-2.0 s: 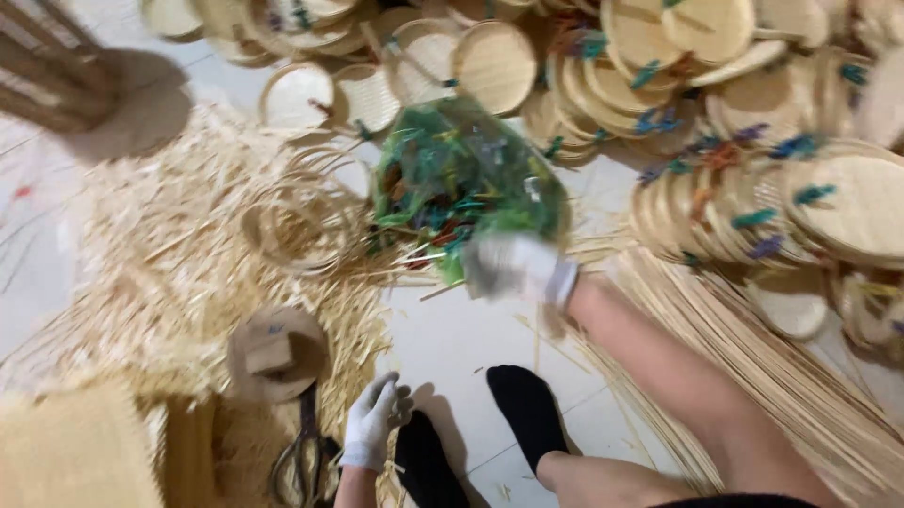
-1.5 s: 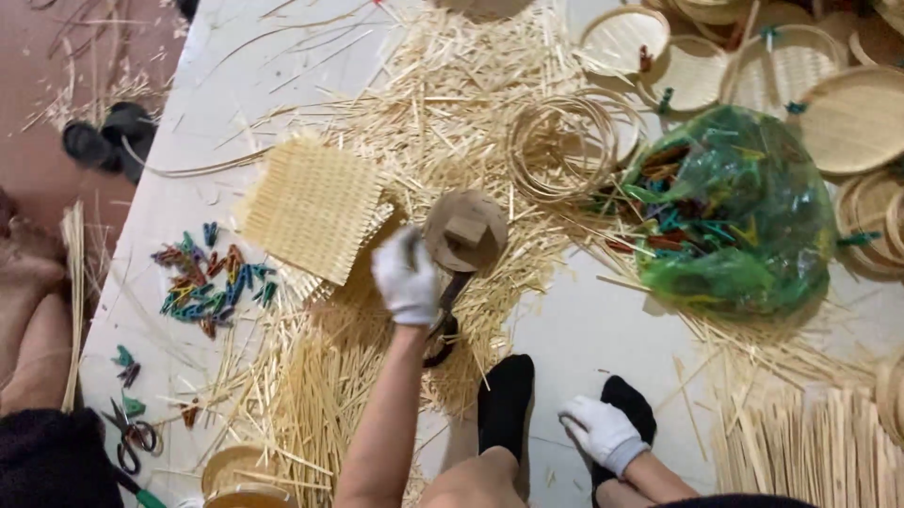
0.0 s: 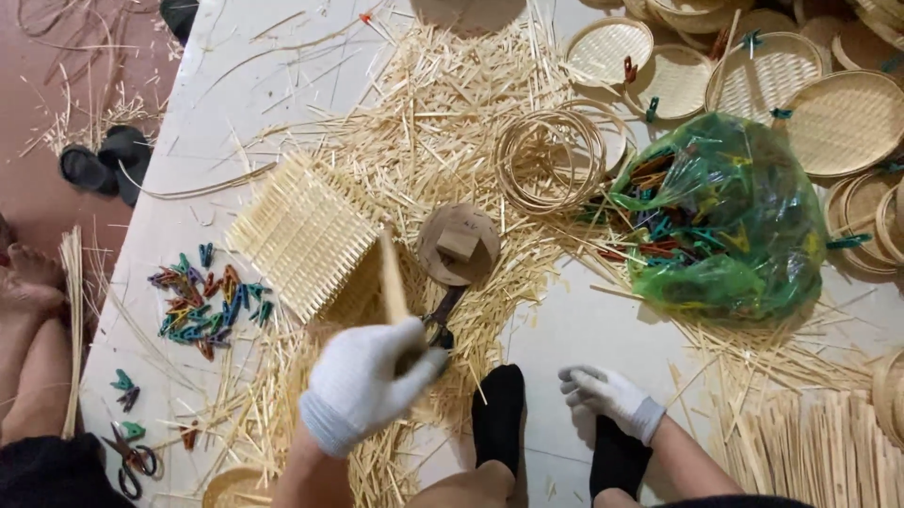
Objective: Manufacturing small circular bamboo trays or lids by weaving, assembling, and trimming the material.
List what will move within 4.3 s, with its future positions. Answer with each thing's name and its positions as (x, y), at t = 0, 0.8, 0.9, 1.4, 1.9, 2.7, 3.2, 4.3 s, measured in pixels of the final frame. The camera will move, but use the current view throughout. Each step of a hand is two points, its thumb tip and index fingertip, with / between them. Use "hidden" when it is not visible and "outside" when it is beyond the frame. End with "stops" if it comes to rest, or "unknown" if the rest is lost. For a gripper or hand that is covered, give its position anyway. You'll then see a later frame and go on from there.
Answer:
square woven bamboo mat: (394, 282) (577, 338) (575, 345) (558, 360) (549, 364) stops
round wooden mold with block handle: (459, 244) (459, 244) (459, 244) (476, 242) (568, 358) (563, 357) stops
left hand: (434, 355)/(415, 360) (519, 371)/(519, 360) (505, 353)/(507, 338) (486, 262)/(472, 217) (568, 387)/(572, 332) (565, 388)/(569, 333) (565, 387)/(568, 332) (566, 382)/(570, 326)
right hand: (576, 376)/(564, 379) (614, 357)/(614, 335) (615, 359)/(614, 342) (608, 362)/(598, 355) (599, 374)/(592, 371) stops

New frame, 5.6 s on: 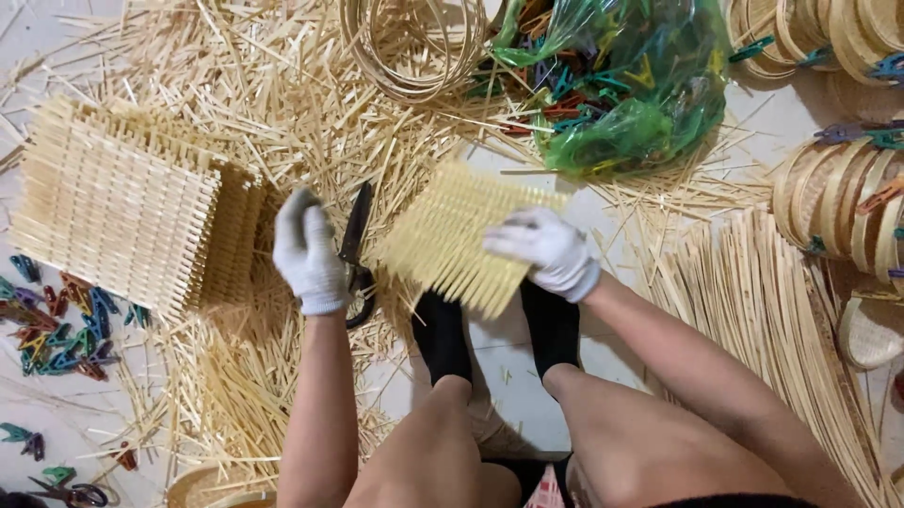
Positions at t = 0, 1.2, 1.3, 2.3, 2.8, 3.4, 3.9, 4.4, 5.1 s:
square woven bamboo mat: (466, 237) (485, 237) (486, 241) (489, 235) (493, 231) (492, 237) (499, 236) (496, 240) (492, 226)
left hand: (315, 207)/(309, 187) (445, 299)/(438, 303) (445, 299)/(437, 310) (410, 283)/(411, 283) (299, 395)/(297, 406) (479, 224)/(473, 191) (437, 185)/(428, 180) (378, 182)/(340, 156) (468, 286)/(493, 216)
right hand: (521, 241)/(494, 230) (498, 257)/(477, 195) (501, 262)/(478, 196) (496, 279)/(478, 194) (496, 253)/(477, 187) (507, 281)/(482, 206) (519, 250)/(492, 187) (521, 231)/(491, 187) (531, 280)/(515, 216)

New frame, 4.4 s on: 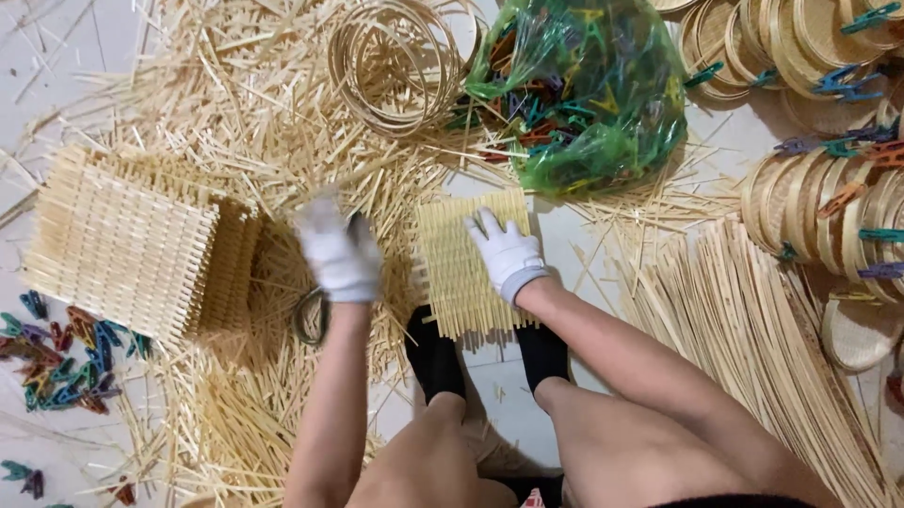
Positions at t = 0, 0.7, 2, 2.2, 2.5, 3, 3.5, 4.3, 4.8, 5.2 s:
square woven bamboo mat: (477, 264) (472, 251) (469, 244) (472, 245) (482, 256) (487, 269) (487, 272) (484, 277) (488, 267) (492, 268)
left hand: (363, 215)/(327, 193) (454, 309)/(472, 241) (479, 295)/(477, 248) (483, 298)/(478, 247) (492, 302)/(480, 245) (489, 318)/(486, 266) (457, 282)/(464, 257) (458, 278)/(438, 268) (453, 134)/(446, 98) (337, 113)/(327, 121)
right hand: (500, 255)/(469, 216) (513, 300)/(492, 240) (495, 288)/(484, 251) (493, 309)/(488, 244) (456, 226)/(446, 202) (469, 251)/(469, 219) (505, 279)/(532, 258) (503, 279)/(518, 248) (486, 299)/(479, 262) (491, 302)/(481, 265)

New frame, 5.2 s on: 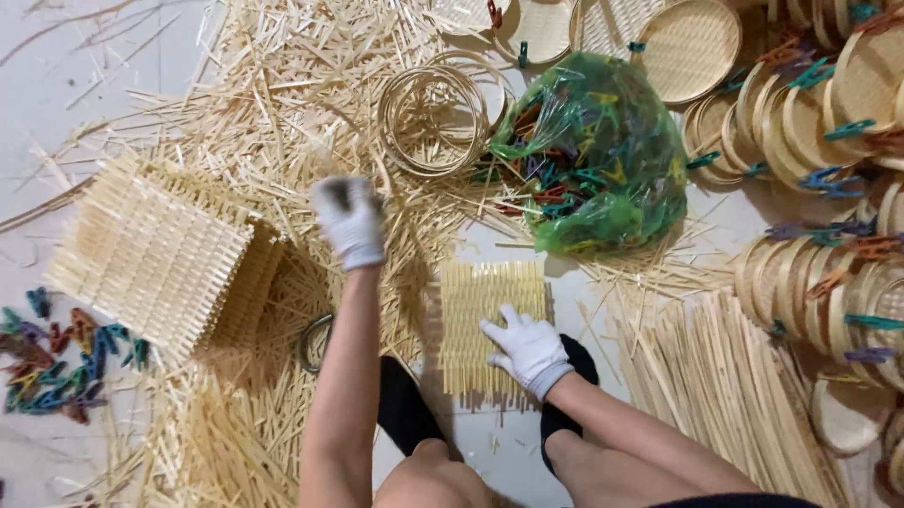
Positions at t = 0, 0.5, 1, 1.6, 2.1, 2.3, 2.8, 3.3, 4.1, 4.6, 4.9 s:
square woven bamboo mat: (493, 329) (492, 330) (495, 337) (495, 337) (495, 337) (495, 337) (495, 337) (495, 337) (495, 337) (495, 337) (496, 354)
thin bamboo ring: (343, 162) (350, 279) (479, 323) (487, 341) (490, 321) (490, 320) (488, 316) (486, 317) (490, 331) (491, 340) (495, 344)
left hand: (360, 174)/(350, 180) (313, 295)/(265, 260) (430, 325)/(410, 292) (443, 323)/(441, 299) (443, 319)/(439, 300) (444, 317)/(438, 298) (436, 310)/(436, 290) (443, 312)/(437, 292) (447, 332)/(447, 298) (445, 337)/(451, 305) (469, 308)/(474, 294)
right hand: (490, 363)/(482, 324) (486, 361)/(481, 320) (533, 307)/(526, 305) (536, 316)/(526, 315) (528, 307)/(532, 295) (529, 306)/(529, 285) (524, 306)/(526, 283) (524, 310)/(527, 288) (529, 323)/(531, 302) (526, 323)/(529, 311) (512, 306)/(509, 294)

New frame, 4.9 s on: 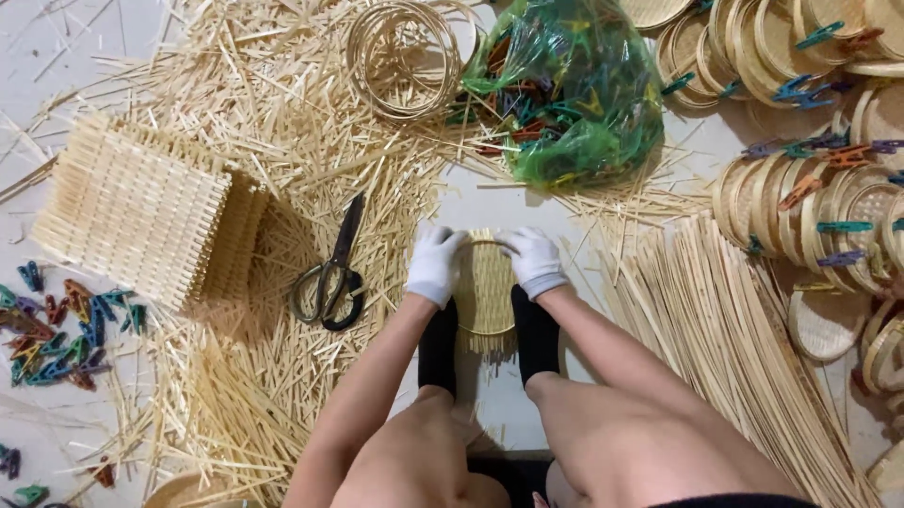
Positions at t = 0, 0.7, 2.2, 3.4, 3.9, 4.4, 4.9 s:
left hand: (460, 252)/(463, 238) (461, 248)/(464, 238) (464, 297)/(457, 303) (462, 264)/(464, 253) (463, 259)/(465, 252) (441, 275)/(442, 282) (299, 355)/(300, 335)
right hand: (502, 251)/(498, 239) (487, 230)/(491, 234) (478, 219)/(492, 241) (470, 257)/(479, 256) (475, 249)/(478, 256) (474, 246)/(479, 254) (606, 266)/(598, 255)

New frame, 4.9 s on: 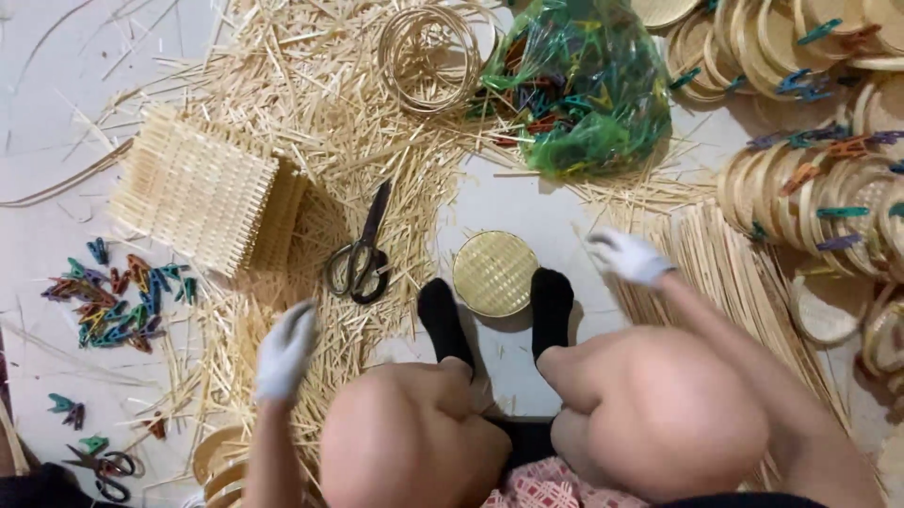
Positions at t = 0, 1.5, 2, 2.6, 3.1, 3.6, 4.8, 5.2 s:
square woven bamboo mat: (496, 274) (490, 286) (485, 285) (473, 264) (474, 236) (465, 266) (499, 226) (491, 206)
round wooden mold with block handle: hidden hidden hidden (449, 248) (471, 220) hidden (497, 225) (491, 206)
thin bamboo ring: (496, 274) (490, 286) (485, 285) (470, 268) (474, 242) (465, 266) (499, 226) (491, 206)
left hand: (310, 315)/(312, 301) (457, 273)/(449, 270) (455, 265)/(449, 264) (477, 302)/(467, 278) (390, 276)/(363, 234) (411, 250)/(413, 235) (474, 361)/(460, 328) (499, 406)/(490, 344)
right hand: (596, 249)/(591, 240) (516, 256)/(514, 256) (518, 250)/(524, 257) (473, 263)/(480, 234) (522, 209)/(520, 223) (494, 256)/(488, 250) (519, 244)/(513, 217) (474, 230)/(471, 186)

